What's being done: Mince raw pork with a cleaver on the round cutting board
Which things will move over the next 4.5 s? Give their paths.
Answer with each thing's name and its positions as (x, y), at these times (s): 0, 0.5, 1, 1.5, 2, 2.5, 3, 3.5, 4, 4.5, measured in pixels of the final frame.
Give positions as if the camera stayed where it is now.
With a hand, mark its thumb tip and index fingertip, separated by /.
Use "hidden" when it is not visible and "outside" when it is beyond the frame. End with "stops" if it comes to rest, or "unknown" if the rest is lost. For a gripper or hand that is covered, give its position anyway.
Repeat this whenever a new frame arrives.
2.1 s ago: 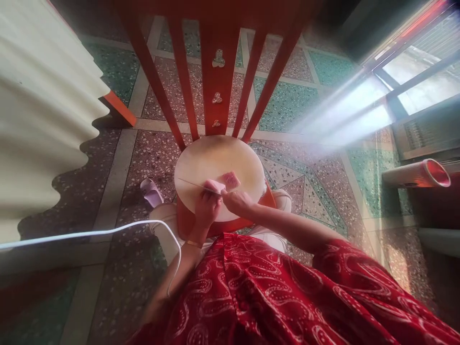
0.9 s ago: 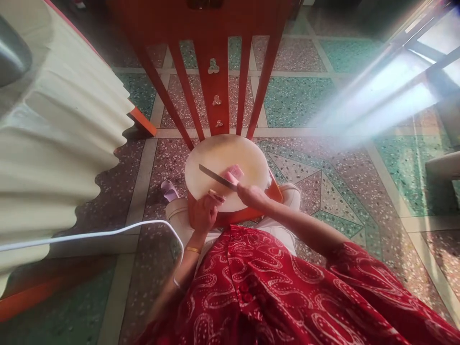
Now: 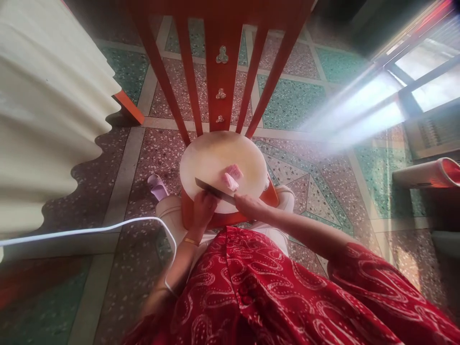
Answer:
steel cleaver: (215, 191) (224, 197) (217, 183) (244, 167) (248, 173) (233, 190) (224, 185) (220, 181) (230, 190) (221, 182)
folded pale pork piece: (211, 195) (210, 195) (213, 193) (218, 183) (206, 158) stops
thick pink pork slice: (229, 181) (229, 181) (229, 181) (232, 182) (235, 181) (228, 185) (228, 185) (223, 184) (225, 190) (223, 188)
left hand: (215, 198)/(215, 199) (216, 199)/(215, 200) (216, 201)/(216, 197) (222, 188)/(220, 186) (232, 183)/(233, 182) (227, 195)/(227, 191) stops
right hand: (237, 203)/(236, 202) (243, 206)/(243, 205) (235, 195)/(235, 194) (258, 188)/(255, 192) (262, 194)/(261, 195) (256, 209)/(255, 210) (247, 202)/(244, 198) (237, 191)/(236, 190) (253, 210)/(251, 209) (241, 198)/(240, 198)

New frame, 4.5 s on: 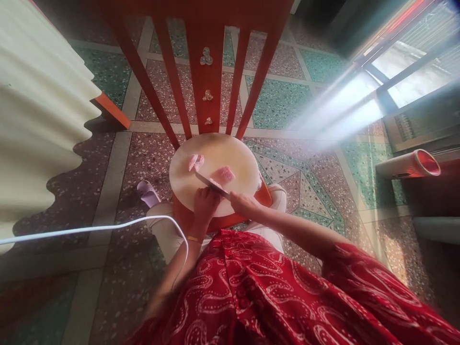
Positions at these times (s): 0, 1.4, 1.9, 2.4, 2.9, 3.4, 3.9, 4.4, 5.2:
steel cleaver: (213, 185) (221, 192) (228, 194) (246, 191) (235, 180) (235, 186) (233, 189) (220, 188) (223, 191)
square chunk of raw pork: (225, 174) (225, 174) (225, 174) (225, 174) (230, 170) (239, 160) stops
thick pink pork slice: (215, 192) (217, 193) (218, 192) (223, 191) (207, 183) (217, 190) (215, 186) (217, 189) (218, 192)
curled strip of pork: (216, 177) (216, 177) (216, 177) (216, 177) (220, 170) (224, 158) stops
left hand: (219, 196)/(218, 196) (218, 198)/(218, 196) (217, 198)/(216, 195) (216, 194)/(223, 187) (204, 189)/(201, 180) (215, 195)/(212, 190) (213, 194)/(213, 188) (221, 193)/(222, 188) (220, 195)/(221, 192)
right hand: (234, 201)/(233, 200) (242, 205)/(241, 204) (250, 207)/(248, 206) (263, 209)/(263, 211) (258, 194)/(255, 194) (252, 203)/(251, 205) (252, 208)/(250, 209) (242, 206)/(239, 204) (245, 204)/(241, 202)

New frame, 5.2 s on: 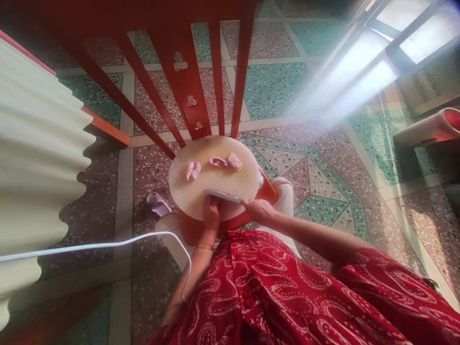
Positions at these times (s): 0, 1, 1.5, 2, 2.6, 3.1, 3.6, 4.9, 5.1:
steel cleaver: (224, 196) (212, 192) (220, 190) (205, 192) (220, 192) (219, 197) (213, 193) (221, 195) (195, 189)
right hand: (247, 206)/(243, 203) (236, 203)/(233, 201) (247, 202)/(243, 199) (232, 203)/(227, 200) (239, 200)/(237, 199) (242, 208)/(237, 203) (237, 203)/(234, 202) (243, 205)/(241, 204) (218, 200)/(216, 198)

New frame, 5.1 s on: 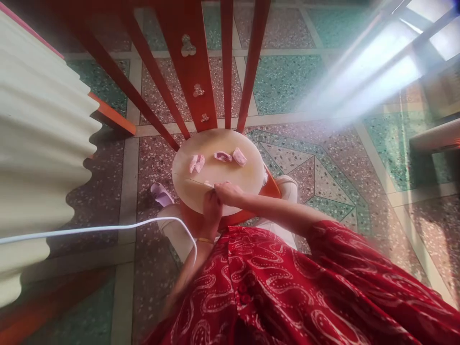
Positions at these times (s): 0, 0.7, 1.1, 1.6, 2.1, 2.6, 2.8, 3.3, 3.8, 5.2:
steel cleaver: (198, 182) (219, 190) (219, 188) (209, 170) (222, 177) (217, 191) (218, 191) (214, 190) (209, 189) (197, 191)
thick pink pork slice: (215, 193) (224, 197) (221, 197) (220, 196) (217, 195) (217, 195) (217, 194) (217, 195) (216, 196) (212, 195)
right hand: (221, 195)/(219, 192) (242, 202)/(240, 199) (241, 201)/(239, 198) (228, 184)/(229, 182) (243, 190)/(242, 188) (241, 203)/(241, 202) (241, 202)/(240, 201) (238, 200)/(235, 197) (237, 197)/(232, 193) (226, 197)/(220, 193)

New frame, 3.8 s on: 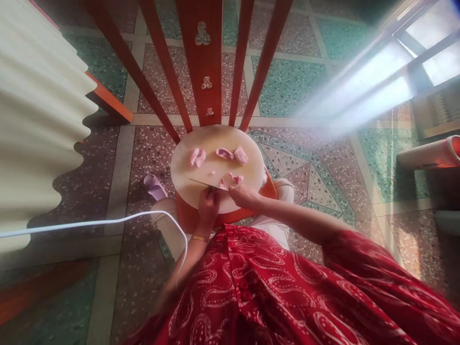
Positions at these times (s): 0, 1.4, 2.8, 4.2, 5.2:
steel cleaver: (208, 185) (196, 186) (209, 187) (215, 181) (191, 188)
right hand: (235, 196)/(231, 191) (225, 194)/(219, 190) (231, 196)/(227, 195) (240, 195)/(237, 193) (217, 197)/(215, 195)

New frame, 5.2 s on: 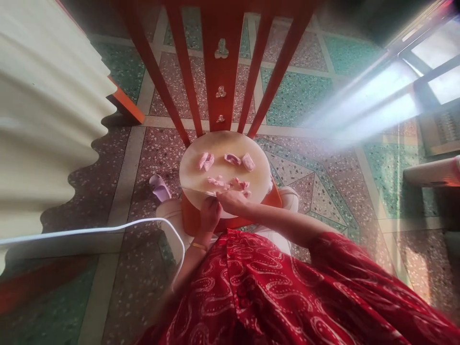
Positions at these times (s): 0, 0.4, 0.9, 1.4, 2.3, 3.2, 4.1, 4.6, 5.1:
steel cleaver: (199, 191) (217, 188) (205, 193) (199, 187) (221, 186) (223, 191) (202, 182) (221, 185) hidden
right hand: (224, 201)/(222, 198) (244, 203)/(240, 201) (235, 204)/(230, 200) (224, 201)/(221, 197) (244, 201)/(238, 196) (244, 204)/(238, 196) (229, 198)/(224, 192) (244, 200)/(235, 188) unknown

